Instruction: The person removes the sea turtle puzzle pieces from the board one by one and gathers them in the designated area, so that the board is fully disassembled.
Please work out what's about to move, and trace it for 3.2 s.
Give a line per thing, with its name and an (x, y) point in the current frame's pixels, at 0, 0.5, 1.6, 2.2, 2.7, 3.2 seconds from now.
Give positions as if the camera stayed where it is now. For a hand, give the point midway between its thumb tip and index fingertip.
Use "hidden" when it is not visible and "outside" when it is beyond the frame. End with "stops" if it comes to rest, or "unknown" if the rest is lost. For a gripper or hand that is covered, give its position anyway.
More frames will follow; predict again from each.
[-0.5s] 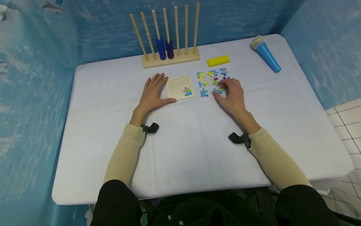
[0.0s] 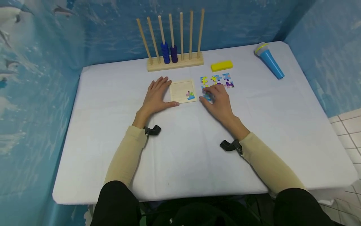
blue, pink and green puzzle corner piece: (190, 95) (189, 96) (189, 97) (190, 97) (230, 91) (231, 95)
right hand: (208, 93) (195, 96) (197, 95) (199, 93) (239, 86) (241, 92)

